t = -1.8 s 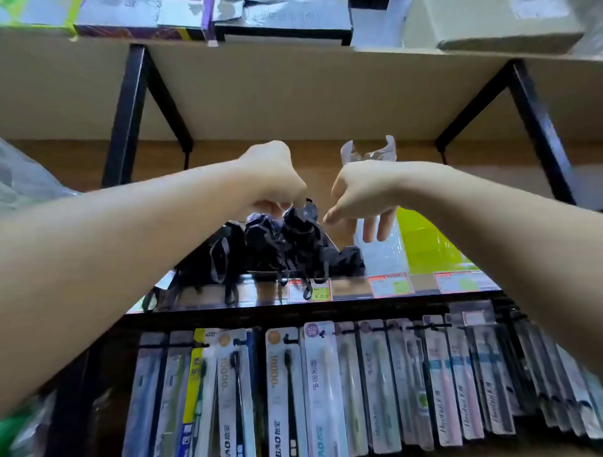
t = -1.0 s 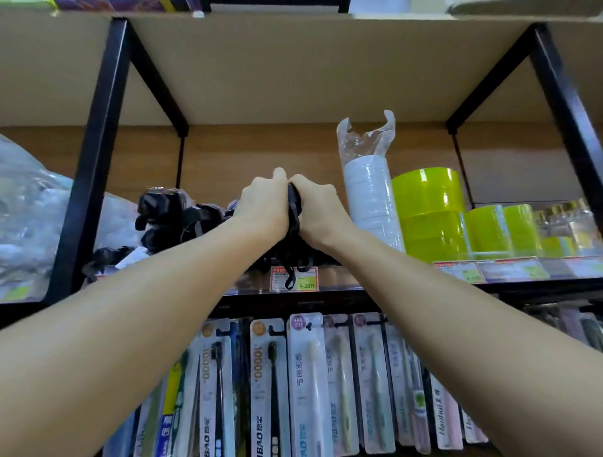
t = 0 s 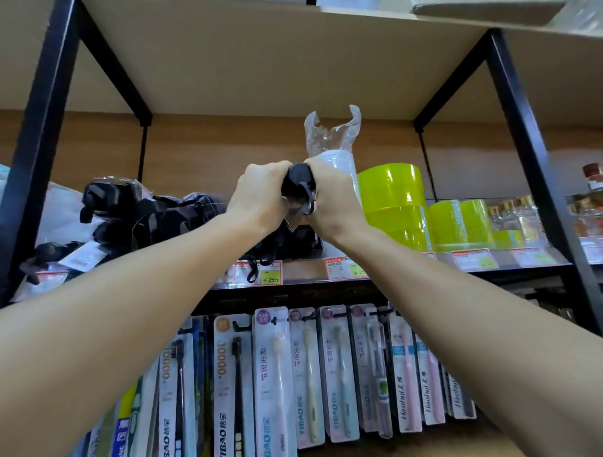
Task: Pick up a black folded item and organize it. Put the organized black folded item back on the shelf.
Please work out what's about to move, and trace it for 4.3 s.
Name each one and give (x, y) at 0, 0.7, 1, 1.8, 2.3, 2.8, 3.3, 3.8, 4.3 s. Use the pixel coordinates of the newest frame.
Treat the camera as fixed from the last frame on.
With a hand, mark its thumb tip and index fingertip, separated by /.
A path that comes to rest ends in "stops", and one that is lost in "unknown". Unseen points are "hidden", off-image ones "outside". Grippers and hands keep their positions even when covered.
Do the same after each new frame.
black folded umbrella: (299, 182) (294, 209) stops
dark plaid folded umbrella: (184, 217) (184, 217) (184, 217) (200, 205) (185, 213) (182, 197) (194, 194) (206, 169) (197, 170)
left hand: (284, 196)/(294, 181) (274, 212)/(291, 203) (277, 219)/(286, 218) (209, 199)/(214, 202) (188, 227)/(193, 202) (190, 213)/(198, 182) (219, 220)/(213, 172) (233, 197)/(225, 152) (211, 157)/(226, 163)
right hand: (299, 196)/(304, 184) (294, 206)/(289, 201) (294, 212)/(291, 212) (218, 219)/(207, 195) (209, 232)/(186, 199) (216, 222)/(195, 175) (246, 207)/(231, 206) (236, 181)/(229, 180) (210, 153)/(215, 176)

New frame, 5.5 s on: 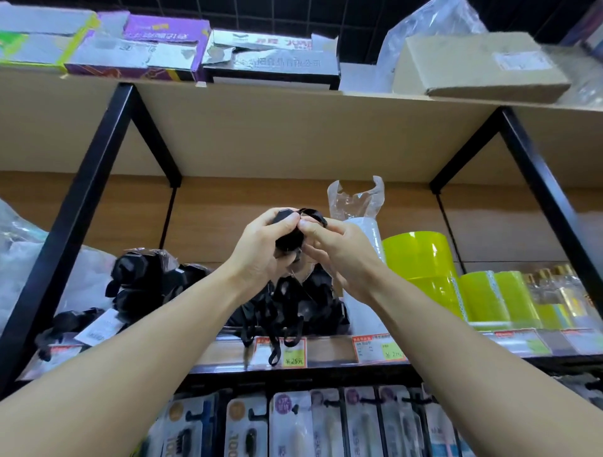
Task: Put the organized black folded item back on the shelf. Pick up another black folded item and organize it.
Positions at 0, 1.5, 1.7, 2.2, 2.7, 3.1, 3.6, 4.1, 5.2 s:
dark plaid folded umbrella: (294, 229) (300, 259) stops
black folded umbrella: (187, 281) (187, 281) (187, 281) (187, 281) (200, 282) (199, 292) (217, 280) (227, 283) (226, 284)
left hand: (296, 218)/(303, 220) (299, 258)/(303, 245) (299, 262)/(307, 254) (271, 270)/(284, 252) (183, 286)/(198, 274) (185, 289)/(197, 279) (204, 280)/(214, 269) (218, 293)/(221, 280) (209, 301)/(222, 293)
right hand: (300, 225)/(290, 233) (306, 250)/(304, 266) (314, 259)/(304, 274) (292, 260)/(291, 242) (206, 293)/(190, 272) (211, 298)/(199, 285) (229, 279)/(225, 272) (240, 289)/(227, 284) (229, 285)/(227, 289)

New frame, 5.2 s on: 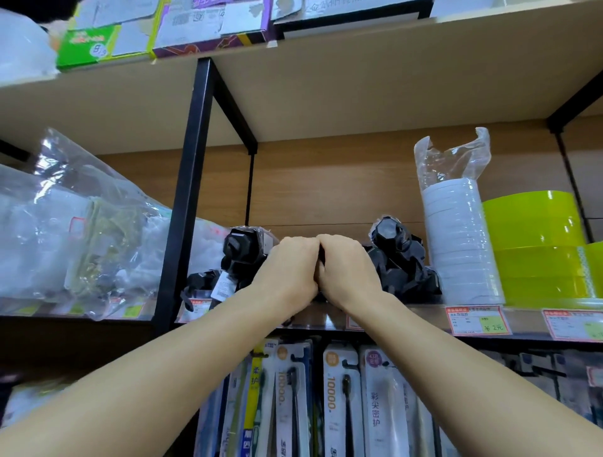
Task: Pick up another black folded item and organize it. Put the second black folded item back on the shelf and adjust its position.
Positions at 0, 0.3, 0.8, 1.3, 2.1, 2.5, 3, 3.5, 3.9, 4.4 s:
black folded umbrella in clear wrap: (244, 245) (244, 244) (243, 241) (261, 227) (287, 227) (290, 240) (284, 249) (287, 248) (293, 248) (289, 252)
left hand: (305, 270)/(316, 263) (263, 224)/(265, 202) (251, 259)/(241, 212) (276, 239)/(276, 211) (292, 245)/(296, 221) (285, 254)/(292, 232) (297, 263)/(291, 231) (282, 252)/(280, 232) (295, 268)/(286, 236) (304, 291)/(302, 261)
right hand: (320, 255)/(318, 257) (279, 260)/(283, 222) (257, 264)/(253, 219) (284, 244)/(270, 226) (303, 239)/(293, 220) (303, 240)/(287, 233) (287, 243)/(287, 243) (290, 242)/(298, 251) (300, 272)/(310, 235) (304, 310)/(311, 257)

